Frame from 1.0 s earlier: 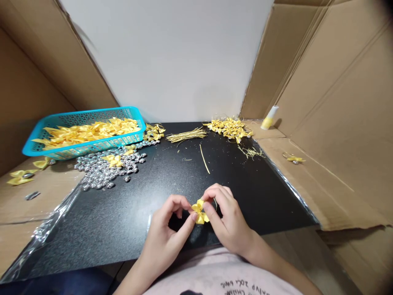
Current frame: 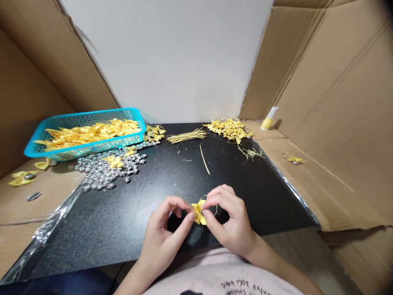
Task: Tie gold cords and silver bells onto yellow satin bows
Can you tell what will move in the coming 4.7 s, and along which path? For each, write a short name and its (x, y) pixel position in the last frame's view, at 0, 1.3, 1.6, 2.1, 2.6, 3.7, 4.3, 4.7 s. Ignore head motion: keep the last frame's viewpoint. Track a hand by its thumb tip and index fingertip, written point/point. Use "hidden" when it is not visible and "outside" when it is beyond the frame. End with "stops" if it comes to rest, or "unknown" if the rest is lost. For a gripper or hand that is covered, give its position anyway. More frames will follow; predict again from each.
yellow satin bow with gold cord and bell: (199, 212) (197, 213) (197, 217) (196, 218) (197, 220) (202, 209) (200, 213) (195, 212)
left hand: (191, 213)/(186, 213) (191, 215)/(188, 218) (191, 216)/(190, 221) (188, 215)/(187, 219) (185, 208)/(183, 211) (201, 209)/(201, 204) (200, 210)/(197, 213) (194, 201)/(194, 214)

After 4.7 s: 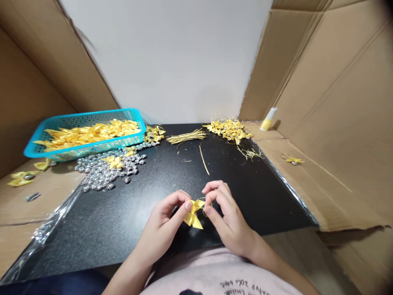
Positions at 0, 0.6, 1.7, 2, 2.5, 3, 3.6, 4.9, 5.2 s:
yellow satin bow with gold cord and bell: (194, 212) (196, 214) (204, 219) (206, 220) (205, 218) (203, 213) (204, 216) (195, 213) (197, 213)
left hand: (193, 202)/(193, 214) (194, 203)/(194, 215) (198, 208)/(200, 212) (197, 213)/(200, 218) (196, 209)/(194, 219) (195, 206)/(194, 215) (198, 209)/(197, 219) stops
right hand: (207, 206)/(206, 211) (202, 210)/(200, 207) (207, 206)/(206, 213) (205, 207)/(205, 214) (205, 208)/(205, 210) (207, 223)/(201, 228) (205, 221)/(198, 228) (198, 217)/(197, 224) (204, 217)/(201, 223)

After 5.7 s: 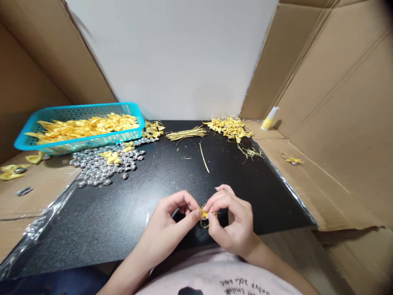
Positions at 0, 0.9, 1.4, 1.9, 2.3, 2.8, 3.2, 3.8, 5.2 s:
yellow satin bow with gold cord and bell: (204, 215) (201, 211) (201, 208) (199, 205) (201, 205) (206, 209) (200, 204) (202, 209) (199, 207)
left hand: (201, 208)/(198, 218) (199, 206)/(196, 216) (199, 208)/(199, 218) (197, 211)/(199, 217) (193, 207)/(194, 214) (201, 212)/(202, 221) (191, 207)/(193, 214) (196, 196)/(196, 203) (196, 196)/(192, 201)
right hand: (211, 213)/(212, 219) (211, 213)/(212, 224) (209, 216)/(208, 226) (208, 212)/(205, 217) (207, 214)/(205, 219) (215, 224)/(207, 226) (211, 218)/(209, 207) (204, 196)/(204, 201) (202, 197)/(201, 198)

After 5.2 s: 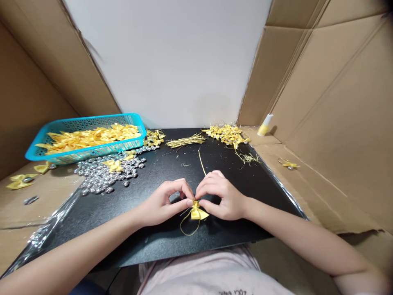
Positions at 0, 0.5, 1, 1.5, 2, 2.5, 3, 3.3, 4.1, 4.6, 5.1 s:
left hand: (194, 201)/(190, 206) (199, 204)/(193, 209) (197, 202)/(196, 201) (198, 204)/(198, 206) (198, 201)/(197, 207) (195, 201)/(197, 204) (194, 200)/(189, 205) (193, 205)/(192, 211) (194, 208)/(196, 204) stops
right hand: (200, 202)/(199, 203) (197, 205)/(209, 209) (197, 201)/(208, 204) (196, 201)/(205, 205) (196, 202)/(205, 206) (197, 204)/(196, 203) (195, 205)/(194, 205) (196, 209)/(196, 208) (205, 201)/(205, 208) (205, 199)/(205, 205) (200, 205)/(201, 209)

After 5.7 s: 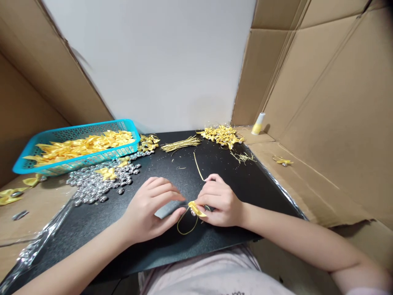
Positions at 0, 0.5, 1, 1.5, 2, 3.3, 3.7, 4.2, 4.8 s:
yellow satin bow with gold cord and bell: (196, 209) (194, 210) (191, 214) (192, 209) (192, 214) (187, 219) (185, 217) (182, 212) (185, 207)
left hand: (182, 206)/(186, 203) (183, 205)/(187, 211) (184, 205)/(188, 210) (185, 203)/(186, 208) (185, 211)/(192, 212) (183, 206)/(185, 212) (182, 206)/(183, 212) (178, 200)/(179, 206) (179, 199)/(181, 203)
right hand: (196, 205)/(199, 210) (196, 204)/(199, 211) (197, 206)/(196, 207) (198, 200)/(199, 204) (194, 208)/(197, 212) (193, 207)/(193, 210) (196, 201)/(196, 206) (203, 187)/(204, 192) (197, 188)/(199, 186)

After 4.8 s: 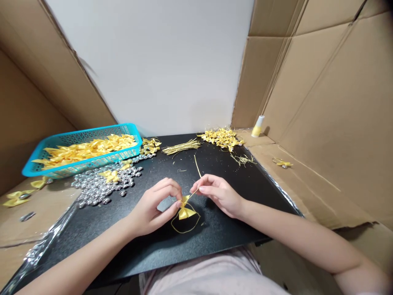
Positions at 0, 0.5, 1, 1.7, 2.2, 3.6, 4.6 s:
yellow satin bow with gold cord and bell: (185, 209) (189, 203) (186, 195) (187, 204) (190, 205) (186, 203) (184, 203)
left hand: (179, 201)/(181, 205) (184, 198)/(182, 202) (184, 193)/(178, 195) (190, 196)/(188, 191) (193, 211)/(193, 193) (191, 204)/(190, 196) (188, 195)/(185, 199)
right hand: (197, 190)/(199, 189) (198, 186)/(200, 183) (206, 175)/(207, 172) (205, 184)/(204, 182) (205, 179)/(204, 179) (213, 173)/(211, 169) (211, 172)/(212, 173)

